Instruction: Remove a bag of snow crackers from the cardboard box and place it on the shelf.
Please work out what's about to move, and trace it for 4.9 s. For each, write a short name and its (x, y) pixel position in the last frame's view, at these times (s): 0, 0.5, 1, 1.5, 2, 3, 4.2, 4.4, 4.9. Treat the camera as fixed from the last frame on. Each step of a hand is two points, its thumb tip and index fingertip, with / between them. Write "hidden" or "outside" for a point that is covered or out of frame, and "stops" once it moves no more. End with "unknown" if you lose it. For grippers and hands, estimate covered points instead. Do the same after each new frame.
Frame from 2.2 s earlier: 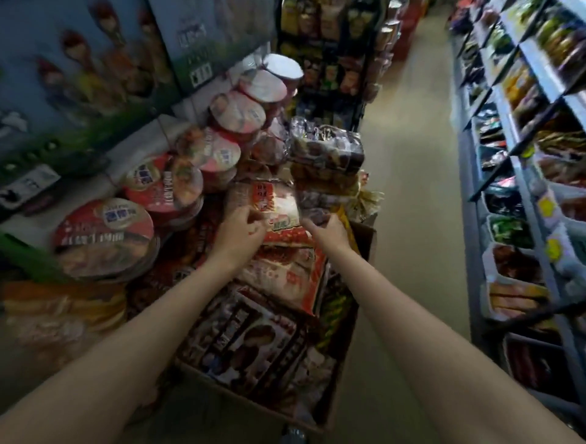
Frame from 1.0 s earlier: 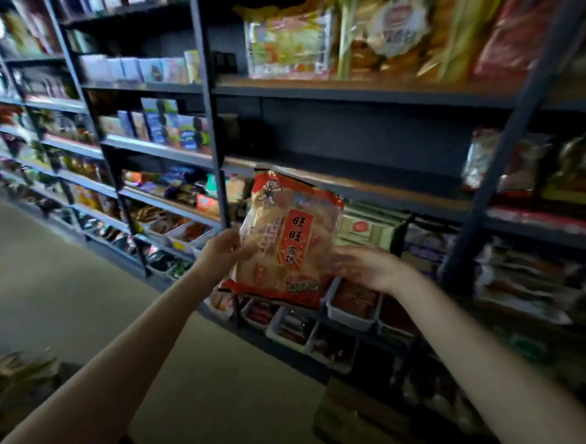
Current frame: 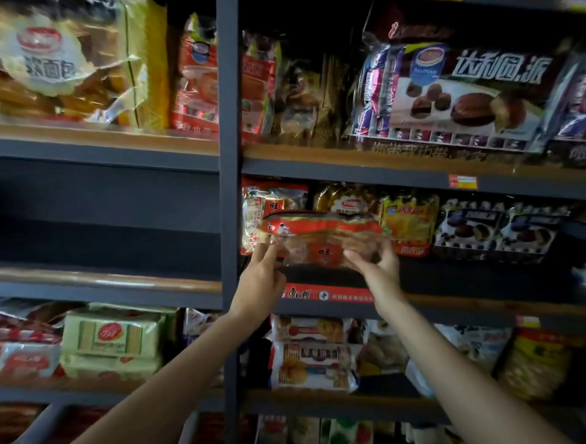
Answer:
red bag of snow crackers: (322, 240) (279, 226) (277, 219) (270, 227) (270, 227) (270, 227) (270, 227) (270, 227) hidden
red bag of snow crackers: hidden hidden hidden hidden hidden hidden (328, 238) (337, 230) (284, 226)
left hand: (278, 271)/(285, 246) (277, 255)/(281, 235) (281, 264)/(283, 245) outside unknown
right hand: (343, 253)/(360, 238) (292, 224)/(298, 221) (300, 227)/(306, 219) outside unknown

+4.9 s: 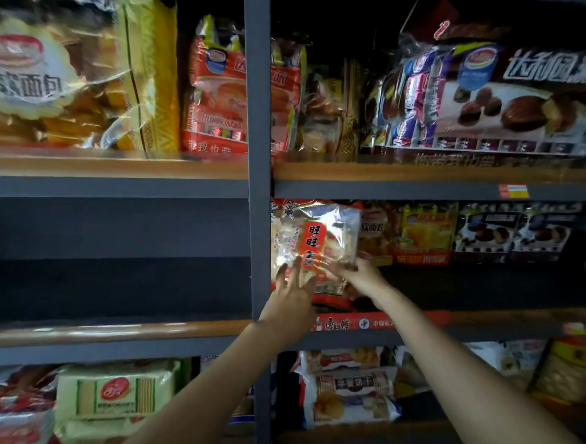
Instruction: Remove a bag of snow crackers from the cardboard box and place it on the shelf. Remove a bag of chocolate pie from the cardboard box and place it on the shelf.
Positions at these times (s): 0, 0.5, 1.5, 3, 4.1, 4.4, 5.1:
red bag of snow crackers: (314, 251) (294, 251) hidden (304, 243) stops
brown and white chocolate pie bag: hidden hidden hidden outside (552, 251) (538, 254) (544, 237)
left hand: (306, 304)/(316, 268) (311, 310)/(309, 281) unknown
right hand: (325, 264)/(333, 263) (325, 260)/(342, 246) unknown

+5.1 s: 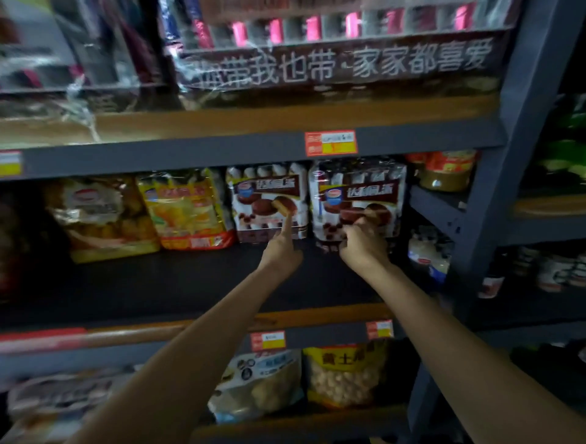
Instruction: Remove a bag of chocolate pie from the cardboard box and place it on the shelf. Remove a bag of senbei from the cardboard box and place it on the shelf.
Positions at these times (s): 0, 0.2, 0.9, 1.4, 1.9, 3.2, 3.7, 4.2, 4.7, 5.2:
left hand: (293, 251)/(287, 210) (235, 255)/(224, 221) unknown
right hand: (344, 244)/(342, 230) (275, 239)/(270, 222) unknown

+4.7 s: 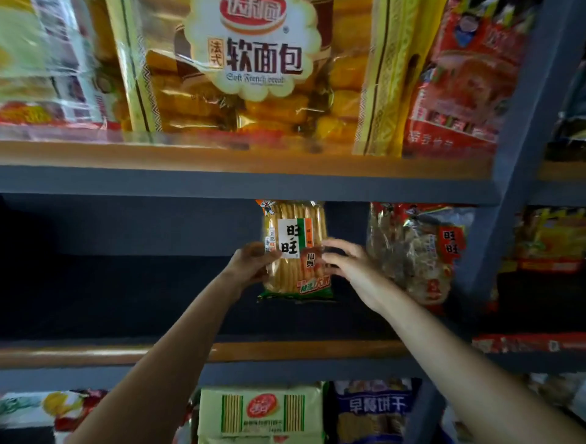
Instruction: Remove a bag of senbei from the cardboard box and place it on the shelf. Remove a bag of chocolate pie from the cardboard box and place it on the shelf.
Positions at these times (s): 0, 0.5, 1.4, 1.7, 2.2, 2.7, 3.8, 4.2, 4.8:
orange and green bag of senbei: (296, 249) (286, 235) (277, 227) stops
left hand: (282, 253)/(279, 253) (272, 241)/(260, 228) outside unknown
right hand: (321, 257)/(317, 242) (296, 243)/(301, 223) outside unknown

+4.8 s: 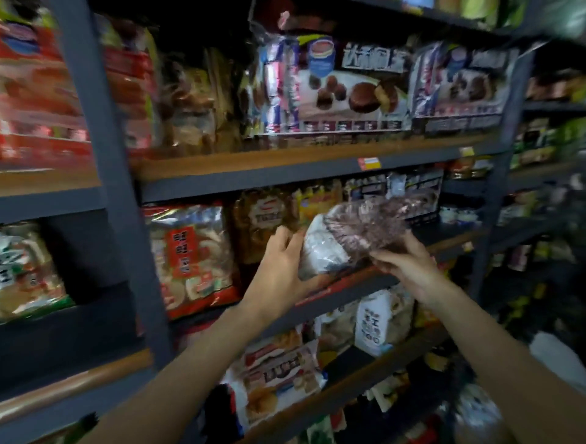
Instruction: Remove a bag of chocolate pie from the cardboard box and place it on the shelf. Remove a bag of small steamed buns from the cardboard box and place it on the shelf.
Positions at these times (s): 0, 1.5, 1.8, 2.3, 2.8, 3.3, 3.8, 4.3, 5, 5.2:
brown and white chocolate pie bag: (359, 234) (415, 207) hidden hidden hidden hidden hidden hidden hidden hidden
left hand: (331, 273)/(311, 223) (247, 306)/(255, 293) unknown
right hand: (368, 253)/(385, 227) (285, 297)/(272, 284) unknown

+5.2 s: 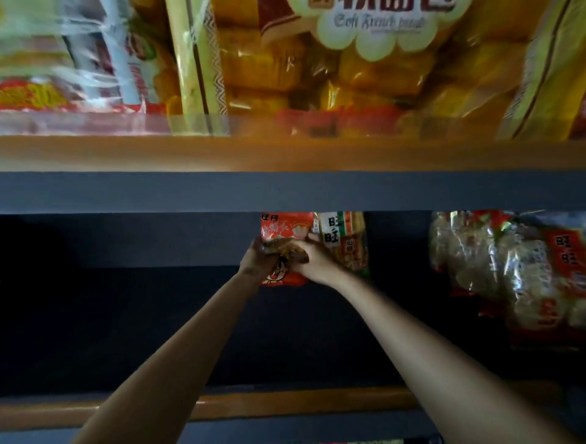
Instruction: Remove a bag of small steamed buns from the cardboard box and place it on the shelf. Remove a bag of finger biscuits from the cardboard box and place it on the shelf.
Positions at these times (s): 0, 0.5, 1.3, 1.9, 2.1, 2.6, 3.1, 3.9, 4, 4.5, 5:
red bag of small steamed buns: (286, 247) (303, 242) (305, 230) stops
green and yellow finger biscuit bag: hidden hidden hidden hidden hidden hidden hidden (229, 252) (236, 248) (255, 245) (261, 256)
left hand: (277, 255)/(268, 239) (303, 261)/(270, 231) outside unknown
right hand: (286, 262)/(283, 242) (312, 263)/(306, 247) outside unknown

